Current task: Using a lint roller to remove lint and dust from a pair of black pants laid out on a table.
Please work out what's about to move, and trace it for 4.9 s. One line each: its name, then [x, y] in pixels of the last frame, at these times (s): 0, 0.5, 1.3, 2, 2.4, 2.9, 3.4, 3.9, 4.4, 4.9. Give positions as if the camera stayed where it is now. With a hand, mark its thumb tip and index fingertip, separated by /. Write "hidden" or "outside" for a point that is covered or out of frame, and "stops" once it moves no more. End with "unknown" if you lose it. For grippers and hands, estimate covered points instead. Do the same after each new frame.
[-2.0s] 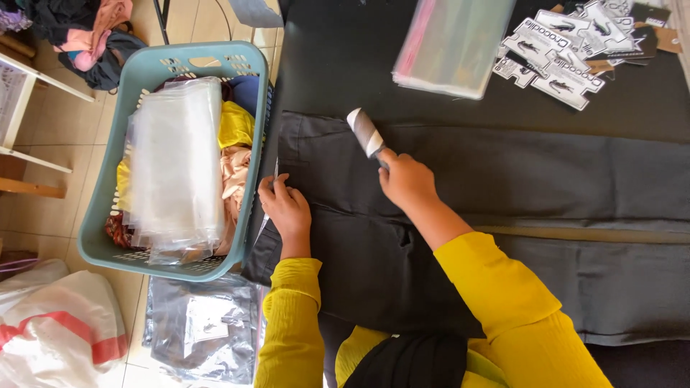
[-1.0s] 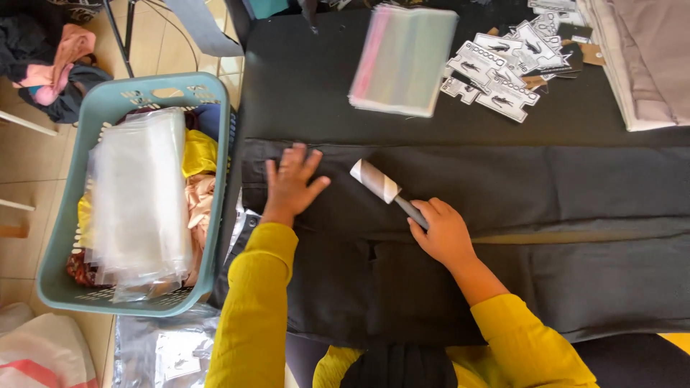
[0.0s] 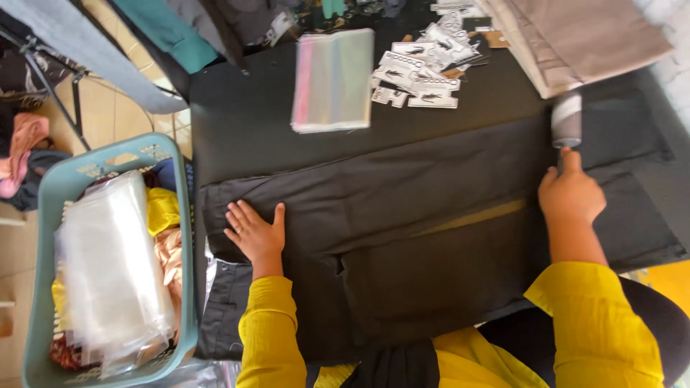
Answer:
lint roller with gray handle: [566, 131] [480, 168] [644, 153] [581, 170] [552, 170] [446, 205] [372, 246] [334, 225] [311, 230] [294, 243]
left hand: [281, 205]/[238, 202] [276, 206]/[236, 206] [370, 195]/[349, 170] [372, 194]/[351, 171] [371, 196]/[350, 174] [344, 217]/[329, 195] [266, 249]/[244, 233] stops
right hand: [548, 172]/[560, 157] [500, 211]/[513, 212] [608, 195]/[627, 197] [560, 221]/[577, 226] [549, 218]/[562, 217] [477, 238]/[479, 226] [413, 270]/[403, 256] [368, 252]/[361, 241] [343, 250]/[339, 241] [329, 255]/[321, 247]

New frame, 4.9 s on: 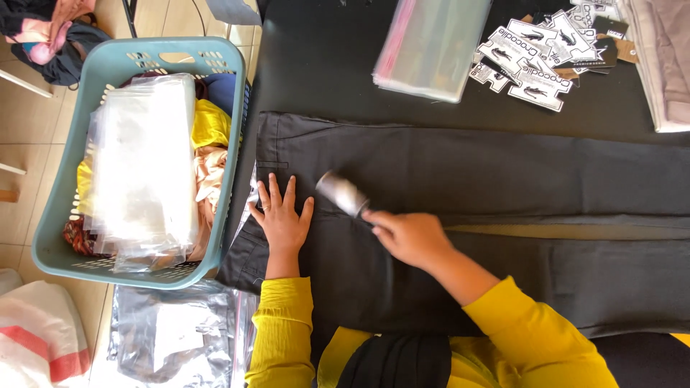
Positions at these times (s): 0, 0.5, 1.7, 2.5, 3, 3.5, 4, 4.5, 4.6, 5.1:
lint roller with gray handle: [349, 199] [327, 179] [401, 151] outside outside outside [621, 191] [596, 190] [568, 211] [620, 189]
black pants: [451, 246] [451, 246] [451, 246] [451, 246] [451, 246] [488, 233] [540, 159] [540, 159] [540, 159] [514, 168]
left hand: [311, 197]/[293, 177] [309, 195]/[285, 174] [309, 195]/[281, 173] [312, 196]/[281, 177] [389, 147]/[374, 117] [357, 104]/[355, 102] [371, 157]/[357, 124] [332, 217]/[323, 193] [328, 212]/[324, 195] [355, 241]/[344, 245]
right hand: [383, 223]/[375, 213] [355, 209]/[345, 197] [415, 194]/[411, 180] outside outside outside [651, 229]/[668, 228] [634, 226]/[643, 223] [620, 233]/[621, 228] [640, 229]/[665, 239]

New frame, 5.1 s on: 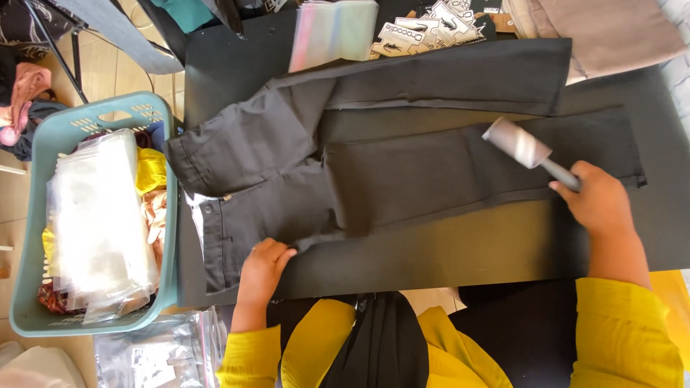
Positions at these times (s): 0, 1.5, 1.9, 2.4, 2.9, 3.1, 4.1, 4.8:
lint roller with gray handle: [528, 151] [363, 185] [312, 234] [299, 235] [301, 222] [302, 219] [315, 200] [274, 274]
left hand: [291, 251]/[283, 256] [277, 249]/[254, 222] [254, 237]/[228, 219] [235, 233]/[200, 229] [234, 233]/[202, 228] [233, 234]/[202, 229] [234, 234]/[203, 228] [196, 247]/[191, 234]
right hand: [553, 185]/[576, 189] [383, 215]/[390, 212] [348, 254]/[343, 246] [329, 258]/[324, 247] [326, 249]/[327, 241] [325, 245]/[331, 240] [326, 236]/[334, 229] [304, 294]/[306, 286]

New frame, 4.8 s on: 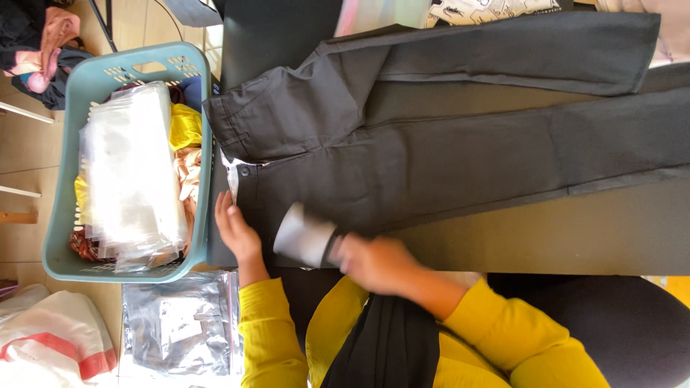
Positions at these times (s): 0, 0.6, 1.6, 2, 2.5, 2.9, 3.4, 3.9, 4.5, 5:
lint roller with gray handle: [315, 241] [315, 282] [565, 133] [429, 195] [584, 134] outside [521, 137] [417, 203] [496, 141] [537, 130]
left hand: [232, 208]/[228, 194] [214, 221]/[225, 202] [275, 205]/[258, 189] [350, 183]/[345, 158] [393, 190]/[379, 158] [377, 171]/[345, 151] [477, 186]/[469, 145] [338, 182]/[309, 161] [289, 189]/[260, 177] [290, 190]/[262, 178]
right hand: [345, 264]/[347, 257] [354, 277]/[353, 273] [566, 179]/[579, 184] [473, 226]/[468, 216] [579, 185]/[591, 188] outside [548, 179]/[544, 159] [454, 233]/[447, 217] [489, 183]/[497, 190] [533, 178]/[545, 187]

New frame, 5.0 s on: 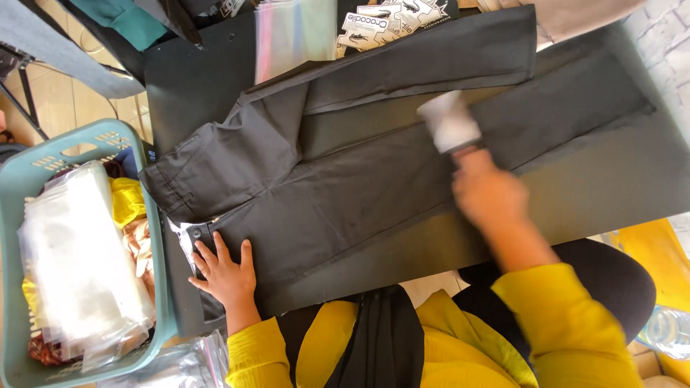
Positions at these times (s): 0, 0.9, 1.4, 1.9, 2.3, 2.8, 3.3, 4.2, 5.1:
lint roller with gray handle: [455, 131] [492, 123] [349, 197] [394, 142] [279, 261] [286, 242] [273, 253] [272, 222] [265, 265]
left hand: [246, 240]/[216, 234] [246, 240]/[216, 235] [247, 240]/[216, 234] [246, 241]/[214, 235] [234, 244]/[213, 233] [232, 243]/[213, 232] [204, 253]/[201, 238] [154, 307]/[162, 275] [163, 296]/[173, 272]
right hand: [464, 176]/[478, 180] [491, 170]/[509, 180] [365, 235]/[376, 234] [399, 185]/[399, 173] [303, 275]/[315, 279] [318, 266]/[314, 256] [303, 275]/[303, 265] [297, 260]/[291, 244] [305, 293]/[291, 274]

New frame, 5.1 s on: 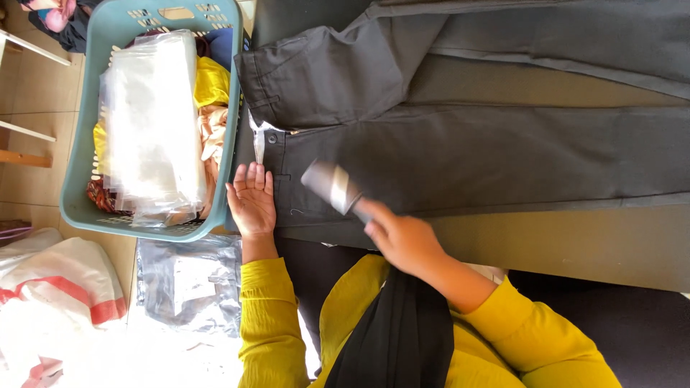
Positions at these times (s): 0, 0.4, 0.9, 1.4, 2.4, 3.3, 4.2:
lint roller with gray handle: [341, 193] [355, 212] [411, 221] [499, 203] [653, 203] [495, 219] outside
left hand: [225, 187]/[241, 167] [241, 182]/[249, 169] [317, 181]/[299, 158] [341, 176]/[316, 151] [416, 186]/[402, 153] stops
right hand: [371, 235]/[361, 212] [391, 245]/[381, 225] [438, 263]/[424, 244] [515, 260]/[516, 239] [607, 254]/[627, 239] [514, 267]/[520, 255] outside

